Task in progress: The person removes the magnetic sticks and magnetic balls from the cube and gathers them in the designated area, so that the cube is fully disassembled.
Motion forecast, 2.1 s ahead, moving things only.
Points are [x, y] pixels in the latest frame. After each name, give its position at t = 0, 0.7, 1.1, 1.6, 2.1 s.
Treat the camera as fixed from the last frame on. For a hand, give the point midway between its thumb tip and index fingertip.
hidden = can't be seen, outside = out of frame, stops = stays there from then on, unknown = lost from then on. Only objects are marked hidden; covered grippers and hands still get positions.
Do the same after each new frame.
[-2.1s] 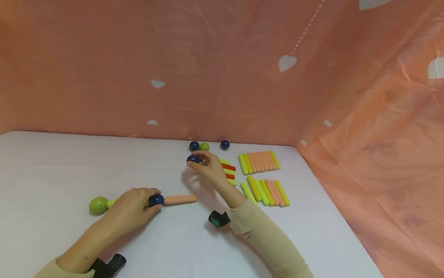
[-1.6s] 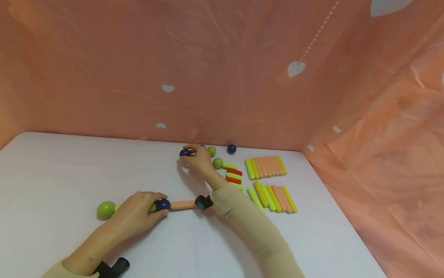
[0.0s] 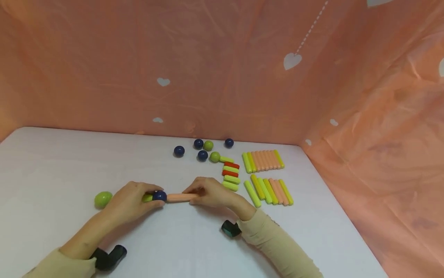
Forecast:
long peach magnetic stick: [182, 198] [219, 187] [250, 178] [286, 181] hidden
green magnetic ball: [103, 200] [103, 200] [109, 197] [114, 195] hidden
left hand: [162, 198] [162, 198] [136, 194] [119, 192] unknown
right hand: [184, 199] [217, 191] [250, 183] [283, 184] unknown

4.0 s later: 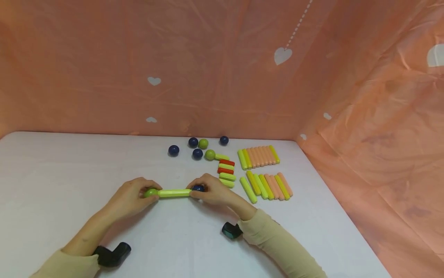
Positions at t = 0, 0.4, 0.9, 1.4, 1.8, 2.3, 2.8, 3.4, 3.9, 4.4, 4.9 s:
dark blue magnetic ball: [198, 190] [201, 177] [183, 160] [181, 160] stops
long lime magnetic stick: [174, 193] [174, 192] [173, 193] [173, 193] [173, 192] [168, 192] [183, 190] [227, 174] [256, 171] [284, 171] [288, 180]
right hand: [187, 192] [190, 177] [178, 160] [176, 160] [175, 169] [157, 195] [172, 191] [219, 170] [253, 169] [282, 171] [286, 178]

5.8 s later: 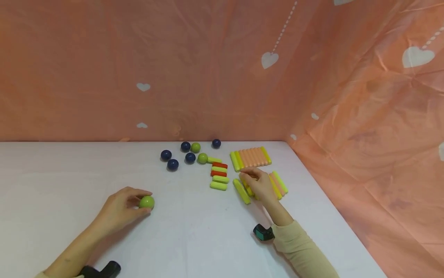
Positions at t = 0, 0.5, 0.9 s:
green magnetic ball: [146, 203] [181, 197] hidden
left hand: [149, 203] [181, 199] unknown
right hand: [238, 173] [219, 181] unknown

